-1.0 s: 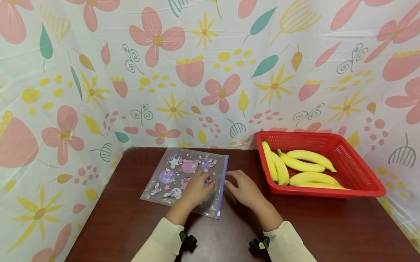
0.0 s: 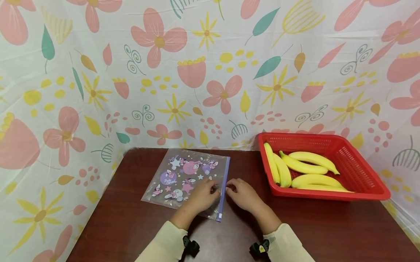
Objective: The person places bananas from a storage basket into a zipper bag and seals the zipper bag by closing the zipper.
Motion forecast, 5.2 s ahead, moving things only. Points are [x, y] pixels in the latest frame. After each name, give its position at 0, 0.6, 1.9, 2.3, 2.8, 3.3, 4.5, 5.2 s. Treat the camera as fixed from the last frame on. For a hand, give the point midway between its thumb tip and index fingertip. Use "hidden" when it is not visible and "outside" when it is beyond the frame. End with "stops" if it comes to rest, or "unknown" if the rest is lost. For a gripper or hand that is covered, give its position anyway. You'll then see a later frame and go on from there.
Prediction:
left hand: [226, 188] [226, 188] [222, 186] [222, 184] [220, 176] [211, 171] stops

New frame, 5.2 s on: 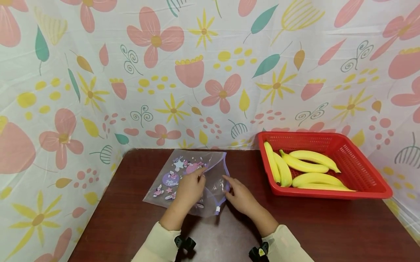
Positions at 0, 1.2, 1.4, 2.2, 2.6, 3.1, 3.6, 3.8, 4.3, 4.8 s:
right hand: [231, 184] [233, 181] [233, 180] [237, 174] [241, 169] [254, 162] [268, 159] [273, 158] [279, 162] [279, 164]

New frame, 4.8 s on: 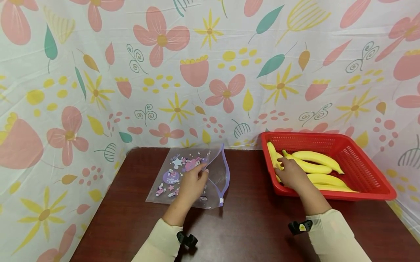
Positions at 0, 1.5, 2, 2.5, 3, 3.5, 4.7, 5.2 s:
yellow banana: [274, 160] hidden hidden [274, 159] [274, 158] [274, 154] [274, 146] [270, 145]

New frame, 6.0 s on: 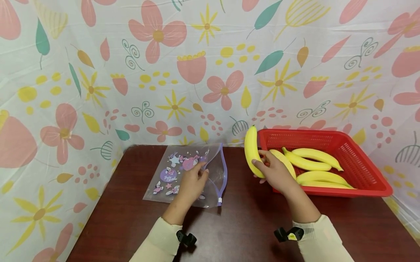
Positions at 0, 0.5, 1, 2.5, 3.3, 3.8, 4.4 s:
yellow banana: [251, 152] [242, 160] [237, 166] [223, 178] [221, 177] [218, 178] [217, 179]
right hand: [261, 156] [253, 164] [248, 170] [234, 180] [231, 179] [228, 181] [227, 182]

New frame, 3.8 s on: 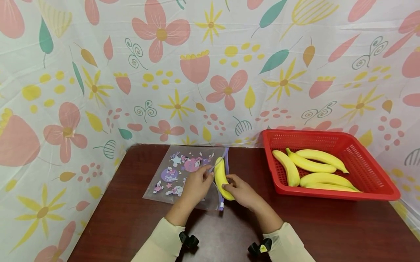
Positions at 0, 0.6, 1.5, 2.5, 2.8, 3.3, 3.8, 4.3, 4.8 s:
yellow banana: [220, 179] [219, 180] [216, 176] [211, 177] [209, 178] stops
right hand: [231, 182] [230, 182] [228, 182] [226, 187] [225, 189] [224, 189] [224, 189] [224, 187] [229, 181]

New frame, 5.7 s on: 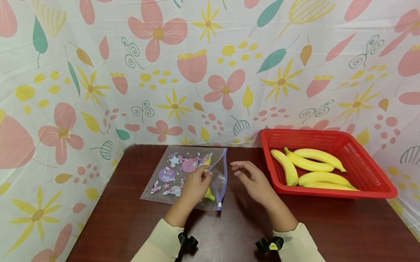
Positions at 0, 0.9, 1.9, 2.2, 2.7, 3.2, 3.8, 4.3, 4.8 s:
right hand: [241, 168] [261, 161] [286, 157] [288, 157] [289, 158] [290, 160] [293, 165] [293, 169] [293, 170]

